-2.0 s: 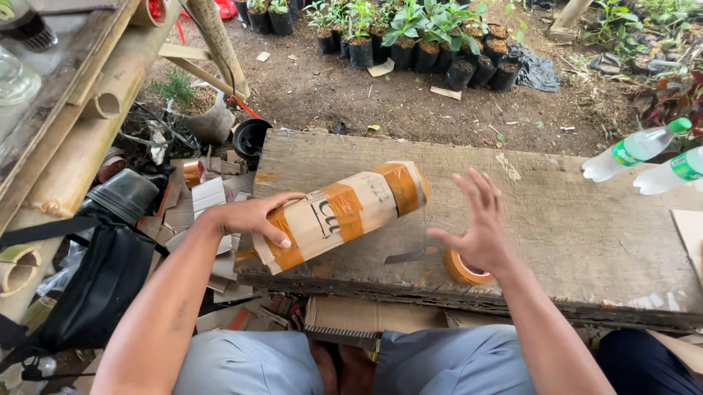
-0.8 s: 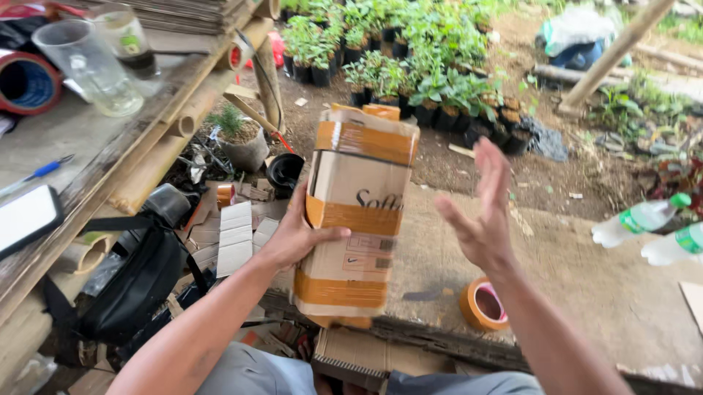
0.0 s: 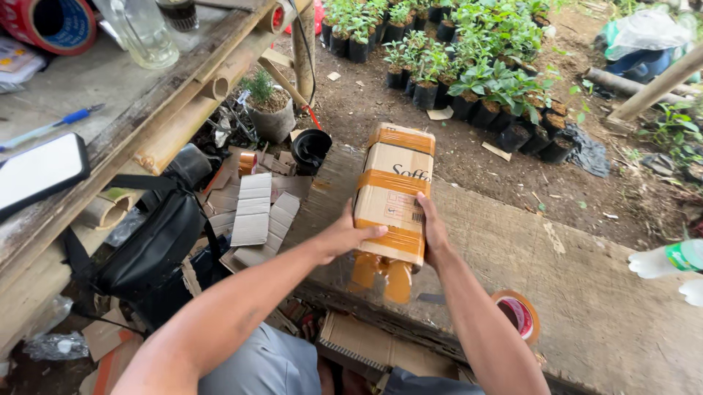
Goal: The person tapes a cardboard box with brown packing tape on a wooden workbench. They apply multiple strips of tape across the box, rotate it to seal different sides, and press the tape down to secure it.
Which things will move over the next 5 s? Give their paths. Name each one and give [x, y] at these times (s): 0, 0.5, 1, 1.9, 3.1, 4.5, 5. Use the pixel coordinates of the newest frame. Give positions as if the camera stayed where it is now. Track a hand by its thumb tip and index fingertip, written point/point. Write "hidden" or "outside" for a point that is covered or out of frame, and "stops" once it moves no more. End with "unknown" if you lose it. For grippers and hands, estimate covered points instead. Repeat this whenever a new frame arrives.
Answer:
cardboard box with brown tape bands: [394, 195] [375, 202] stops
left hand: [384, 234]/[356, 202] [339, 277]/[323, 270] [329, 298]/[314, 294] [333, 296]/[312, 294] [355, 316]/[334, 306] [362, 277]/[338, 293] [359, 289]/[329, 320]
right hand: [420, 197]/[404, 202] [426, 271]/[428, 262] [439, 293]/[439, 292] [408, 288]/[406, 296] [420, 285]/[404, 299] [394, 283]/[409, 297] [394, 287]/[413, 299]

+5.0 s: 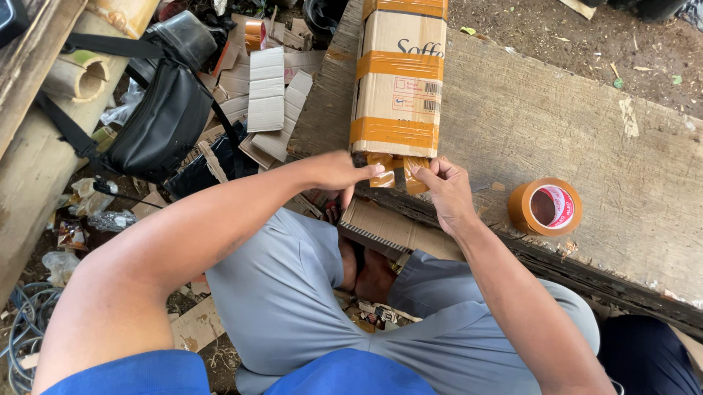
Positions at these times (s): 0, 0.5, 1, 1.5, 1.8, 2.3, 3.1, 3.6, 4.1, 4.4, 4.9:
left hand: [376, 172]/[345, 202] [375, 167]/[364, 176] [372, 173]/[365, 179] [371, 180]/[359, 184] [370, 183]/[356, 190] [398, 168]/[424, 145] [399, 173]/[418, 152] [401, 160]/[393, 139] [412, 159]/[424, 125] [391, 144]/[408, 102] [366, 200]/[391, 175]
right hand: [415, 170]/[435, 182] [422, 162]/[438, 185] [417, 172]/[437, 188] [419, 178]/[440, 190] [422, 171]/[430, 177] [424, 170]/[428, 182] [439, 140]/[436, 131] [424, 118]/[444, 93] [431, 117]/[441, 124] [442, 148]/[438, 158] [396, 188]/[386, 192]

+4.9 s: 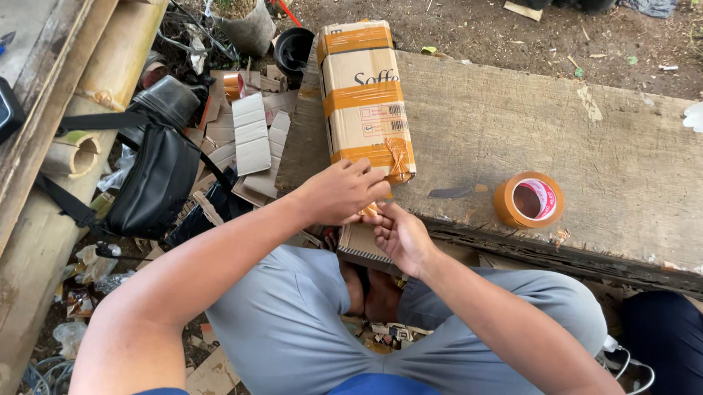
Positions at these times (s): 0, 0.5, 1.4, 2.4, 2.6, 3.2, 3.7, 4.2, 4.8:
left hand: [359, 222]/[378, 195] [364, 245]/[371, 197] [365, 200]/[370, 190] [343, 211]/[357, 165] [352, 204]/[375, 167] [359, 211]/[368, 207] [355, 209]/[353, 207] stops
right hand: [386, 206]/[377, 211] [383, 194]/[384, 200] [385, 206]/[383, 213] [382, 195]/[375, 202] [382, 204]/[378, 205] [388, 215]/[388, 219] [388, 193]/[381, 201] [390, 204]/[389, 205] [398, 208]/[408, 211]

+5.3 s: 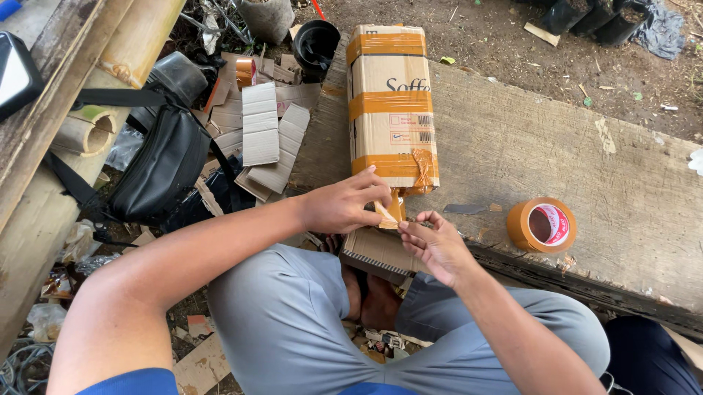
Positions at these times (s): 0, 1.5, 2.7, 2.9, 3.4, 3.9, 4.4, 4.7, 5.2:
cardboard box with brown tape bands: [392, 109] [392, 109] [392, 109] [385, 116] [382, 103] [434, 24] [476, 109] [455, 94] [428, 60]
left hand: [365, 225]/[374, 224] [380, 203]/[392, 144] [371, 153]/[353, 117] [383, 162]/[346, 120] [377, 138]/[341, 102] [387, 89]/[359, 31] [387, 149]/[403, 128] [384, 160]/[374, 113] [392, 156]/[378, 108]
right hand: [407, 223]/[419, 218] [387, 169]/[384, 165] [385, 153]/[407, 136] [413, 144]/[442, 115] [414, 128]/[416, 118] [512, 96]/[459, 77] [457, 164]/[427, 116] [446, 155]/[467, 109] [463, 168]/[473, 100]

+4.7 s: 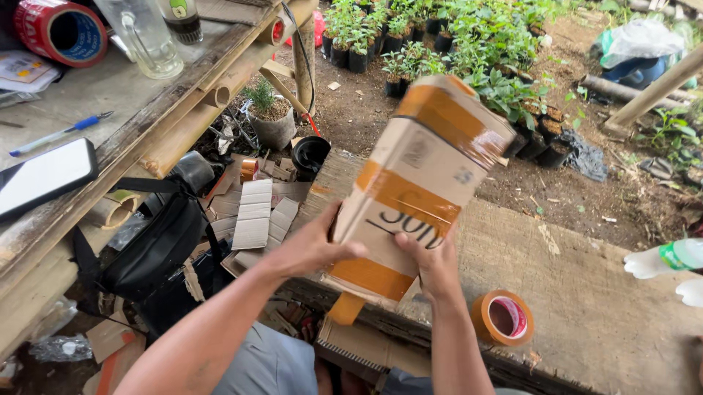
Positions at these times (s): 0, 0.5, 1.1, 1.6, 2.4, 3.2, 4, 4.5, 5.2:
cardboard box with brown tape bands: [415, 195] [391, 171] [377, 171] [314, 138] [335, 144] [409, 182] [392, 141] [447, 178] [460, 187]
left hand: [357, 244]/[352, 207] [362, 240]/[355, 203] [354, 225]/[337, 190] [321, 192]/[298, 171] [340, 214]/[291, 158] [377, 248]/[350, 181] [367, 243]/[327, 159] [371, 284]/[334, 177] [377, 263]/[367, 189]
right hand: [407, 242]/[426, 207] [417, 251]/[428, 200] [419, 242]/[399, 207] [369, 253]/[356, 252] [359, 256]/[360, 252] [376, 263]/[439, 218] [378, 255]/[438, 183] [405, 277]/[414, 227] [428, 260]/[431, 210]

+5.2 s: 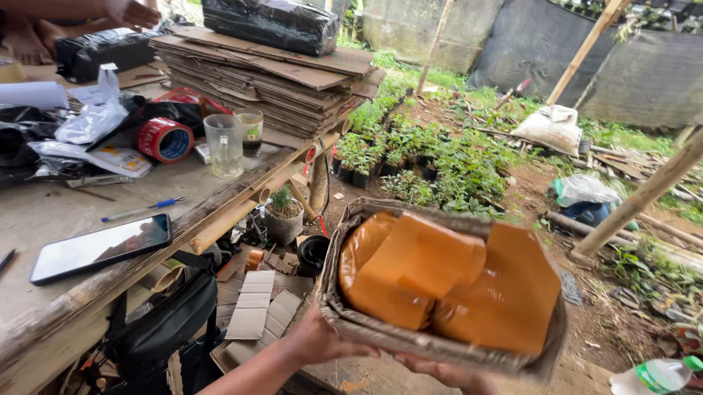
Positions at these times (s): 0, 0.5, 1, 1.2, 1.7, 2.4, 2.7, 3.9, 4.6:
cardboard box with brown tape bands: [439, 287] [364, 325] [362, 260] [356, 278] [343, 316] [338, 331] [335, 330] [335, 330] [363, 326]
left hand: [372, 358]/[367, 287] [332, 292]/[359, 310] [347, 302]/[326, 258] [342, 305]/[324, 264] [342, 347]/[317, 309] [339, 345]/[330, 305] [323, 356]/[325, 321] [235, 378]/[234, 356] [371, 352]/[361, 310]
right hand: [416, 360]/[419, 314] [442, 321]/[444, 285] [430, 280]/[438, 267] [378, 301]/[392, 285] [373, 320]/[393, 307] [351, 353]/[358, 332] outside [342, 381]/[360, 368] [433, 328]/[434, 323]

